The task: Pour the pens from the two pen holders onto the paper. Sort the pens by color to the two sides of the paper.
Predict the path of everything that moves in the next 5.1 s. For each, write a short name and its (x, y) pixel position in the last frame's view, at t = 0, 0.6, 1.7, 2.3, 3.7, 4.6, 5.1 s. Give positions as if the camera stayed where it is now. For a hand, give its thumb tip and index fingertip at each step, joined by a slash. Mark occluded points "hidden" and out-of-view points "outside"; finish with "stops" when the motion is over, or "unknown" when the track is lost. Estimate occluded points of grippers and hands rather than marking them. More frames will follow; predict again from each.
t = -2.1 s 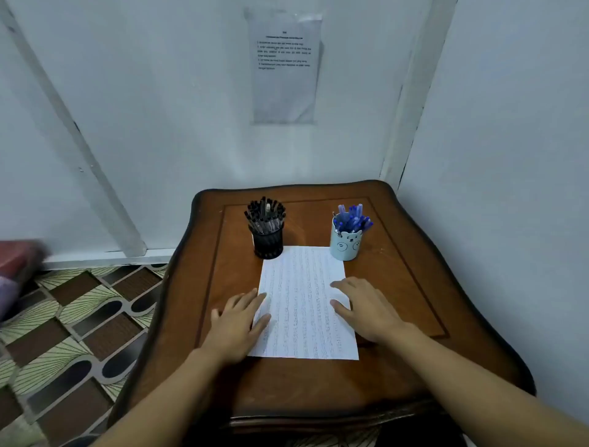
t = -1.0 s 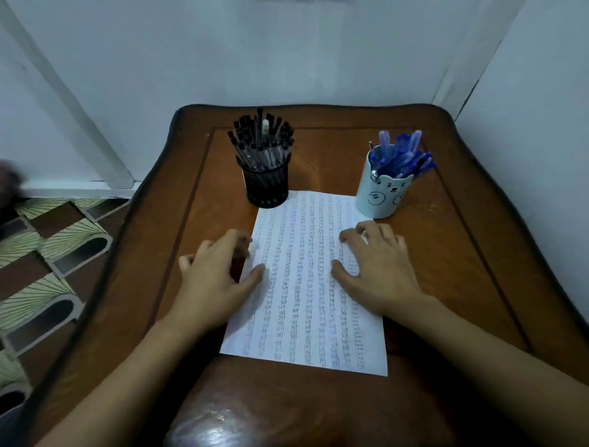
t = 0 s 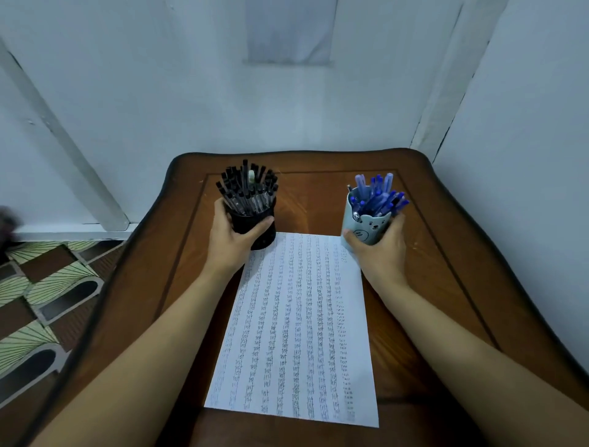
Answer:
black mesh pen holder: (253, 225) (225, 224) (209, 229) (220, 207) (218, 226) (193, 216) (162, 204)
light blue bear pen holder: (365, 224) (380, 221) (396, 231) (390, 233) (398, 213) (417, 197) (426, 201)
bunch of black pens: (248, 188) (217, 186) (236, 227) (272, 248) (254, 251) stops
bunch of blue pens: (376, 197) (393, 189) (409, 200) (406, 201) (352, 265) (361, 269) (361, 269)
left hand: (273, 220)/(242, 198) (246, 215)/(212, 186) (230, 247)/(223, 198) (211, 218)/(228, 180) (248, 232)/(208, 197) (224, 219)/(182, 189) (192, 196)/(145, 186)
right hand: (344, 232)/(384, 208) (360, 223)/(391, 196) (375, 236)/(410, 200) (372, 236)/(406, 206) (412, 245)/(379, 211) (412, 224)/(432, 171) (400, 204)/(445, 182)

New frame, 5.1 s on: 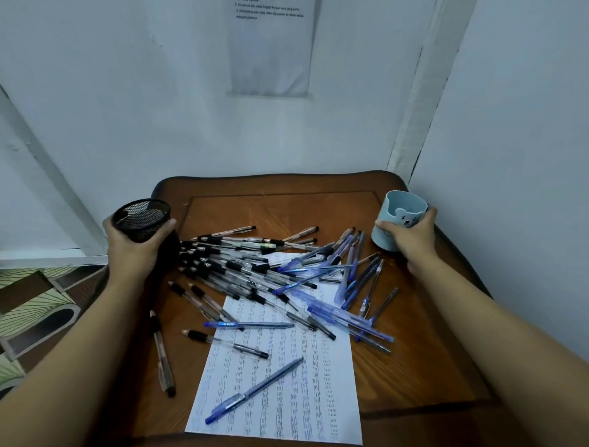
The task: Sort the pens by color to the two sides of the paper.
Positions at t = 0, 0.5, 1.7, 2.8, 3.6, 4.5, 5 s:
black mesh pen holder: (145, 228) (137, 232) (134, 245) stops
bunch of black pens: (235, 267) (235, 267) (235, 267) (235, 267) (224, 269) (222, 267) (215, 265)
bunch of blue pens: (339, 286) (339, 286) (339, 286) (339, 286) (339, 283) (343, 267) (351, 262)
all-black marker pen: outside outside outside (245, 326) hidden hidden (164, 309)
blue capped pen: (254, 391) (254, 391) (254, 391) (254, 391) (291, 345) hidden hidden
left hand: (175, 219)/(129, 210) (169, 227)/(118, 220) (245, 368)/(245, 367) (200, 338)/(204, 340) (214, 313)/(228, 287) (269, 299)/(274, 265) (250, 289)/(253, 268)
right hand: (375, 223)/(415, 202) (371, 231)/(413, 206) (309, 406)/(308, 400) (274, 368)/(268, 356) (275, 344)/(256, 314) (305, 304)/(298, 274) (324, 291)/(325, 273)

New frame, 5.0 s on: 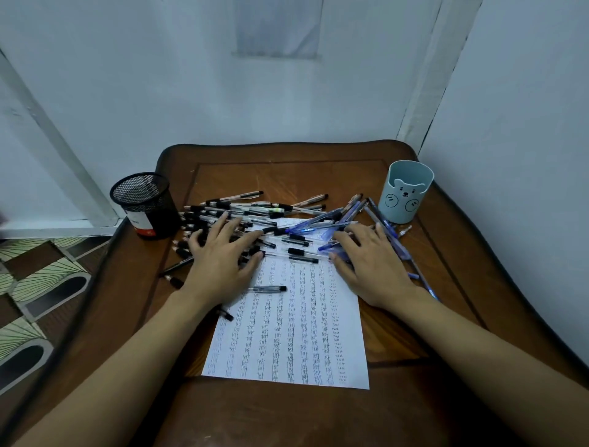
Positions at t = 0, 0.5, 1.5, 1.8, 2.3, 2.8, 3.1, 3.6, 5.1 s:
bunch of black pens: (225, 227) (216, 228) (207, 228) (199, 228) (194, 227) (193, 228) (192, 226) (198, 222) (199, 221)
bunch of blue pens: (361, 226) (366, 226) (377, 227) (388, 234) (391, 239) (394, 233) (389, 238) (378, 250) (371, 251)
left hand: (260, 250)/(262, 231) (277, 251)/(270, 250) (269, 242)/(273, 228) (244, 234)/(252, 224) (270, 236)/(276, 220) (267, 223)/(268, 201) (283, 221)/(280, 211) (294, 221)/(291, 201) (280, 200)/(282, 189)
right hand: (333, 252)/(334, 236) (325, 253)/(321, 237) (330, 246)/(325, 233) (340, 243)/(335, 233) (313, 240)/(318, 236) (307, 226)/(310, 210) (311, 210)/(307, 207) (329, 203)/(321, 203) (374, 240)/(363, 226)

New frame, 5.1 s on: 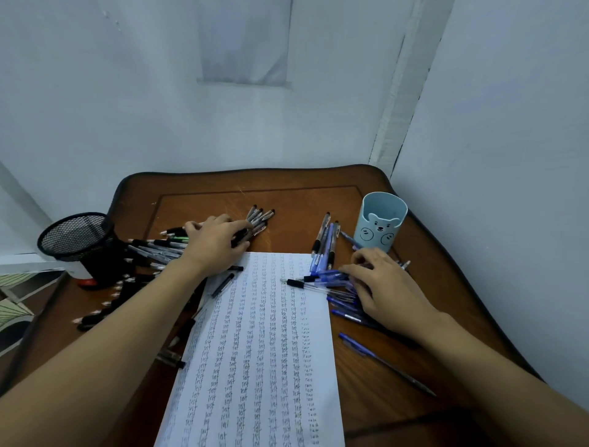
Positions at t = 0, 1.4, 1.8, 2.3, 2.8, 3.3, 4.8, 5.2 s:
sheet of paper with writing: (258, 346) (258, 346) (258, 346) (258, 346) (258, 346) (258, 346) (270, 341) (251, 344)
bunch of black pens: (156, 267) (165, 277) stops
bunch of blue pens: (348, 290) (365, 300) (365, 300) (368, 295) (372, 302) (377, 299) (358, 296) (356, 295)
left hand: (250, 237)/(252, 223) (312, 258)/(297, 250) (292, 252)/(290, 257) (322, 282)/(323, 284) (374, 346)/(376, 298) (383, 328)/(379, 294) (313, 306)/(298, 259) (300, 300)/(293, 272)
right hand: (350, 279)/(339, 265) (336, 254)/(319, 247) (333, 255)/(323, 250) (379, 262)/(370, 254) (379, 271)/(378, 258) (396, 264)/(384, 262) (387, 269)/(381, 261) (378, 267)/(375, 257)

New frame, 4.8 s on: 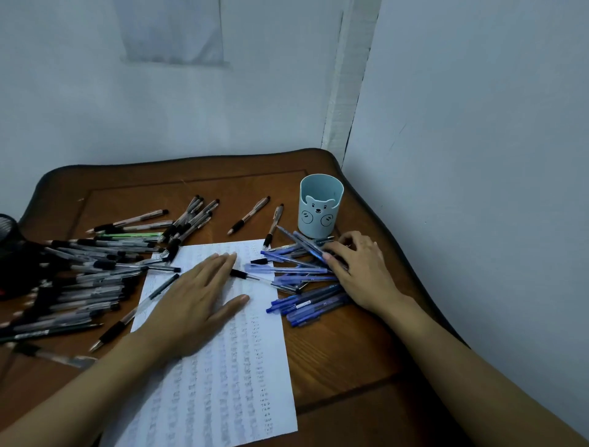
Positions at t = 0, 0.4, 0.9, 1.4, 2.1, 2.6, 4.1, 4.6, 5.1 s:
sheet of paper with writing: (212, 334) (193, 340) (197, 336) stops
bunch of black pens: (92, 277) (92, 277) (92, 277) (92, 277) (92, 277) (92, 277) (92, 277) (92, 277) (71, 289)
bunch of blue pens: (304, 279) (301, 280) (298, 283) (298, 294) (297, 287) stops
clear pen with black grip: (262, 280) (262, 280) (242, 292) (142, 288) hidden hidden hidden hidden hidden
small bunch of black-grip pens: (190, 221) (190, 221) (190, 221) (190, 221) (202, 211) (202, 211) (184, 176) outside (29, 285)
few black-grip pens: hidden (255, 223) (255, 223) (255, 223) (243, 220) (252, 224) (220, 212) (142, 264) (66, 291)
left hand: (246, 295)/(236, 248) (237, 289)/(233, 261) (242, 291)/(241, 278) (183, 278)/(188, 276) (226, 235)/(197, 228) (206, 212)/(190, 226) (163, 193)/(168, 157) (3, 241)/outside outside
right hand: (327, 251)/(323, 243) (317, 250)/(317, 240) (318, 252)/(303, 246) (261, 262)/(254, 256) (246, 195)/(238, 193) (252, 229)/(238, 223) (218, 220)/(201, 202) (140, 273)/(120, 265) (68, 310)/(62, 274)

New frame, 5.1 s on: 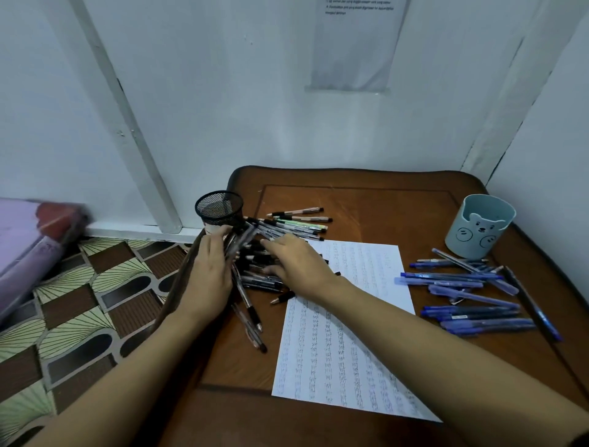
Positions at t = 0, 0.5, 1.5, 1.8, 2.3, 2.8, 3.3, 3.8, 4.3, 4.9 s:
bunch of black pens: (262, 253) (274, 256) (278, 256) (276, 255) (271, 255) (271, 252) (271, 248) (272, 249) (276, 252) (268, 256)
bunch of blue pens: (469, 295) (469, 295) (469, 295) (469, 295) (469, 295) (469, 295) (490, 295) (507, 295) (488, 297) (488, 297)
left hand: (231, 256)/(230, 227) (237, 283)/(272, 265) (300, 315)/(308, 268) (291, 320)/(288, 257) (290, 307)/(292, 257) (329, 312)/(339, 270) (297, 281)/(304, 260) (300, 286)/(310, 268) (294, 297)/(287, 274) (259, 282)/(273, 278)
right hand: (266, 267)/(264, 240) (324, 280)/(322, 265) (325, 290)/(317, 282) (333, 269)/(326, 264) (290, 279)/(291, 265) (355, 308)/(356, 271) (386, 288)/(384, 271) (418, 289)/(412, 279) (392, 284)/(389, 284) (300, 315)/(300, 312)

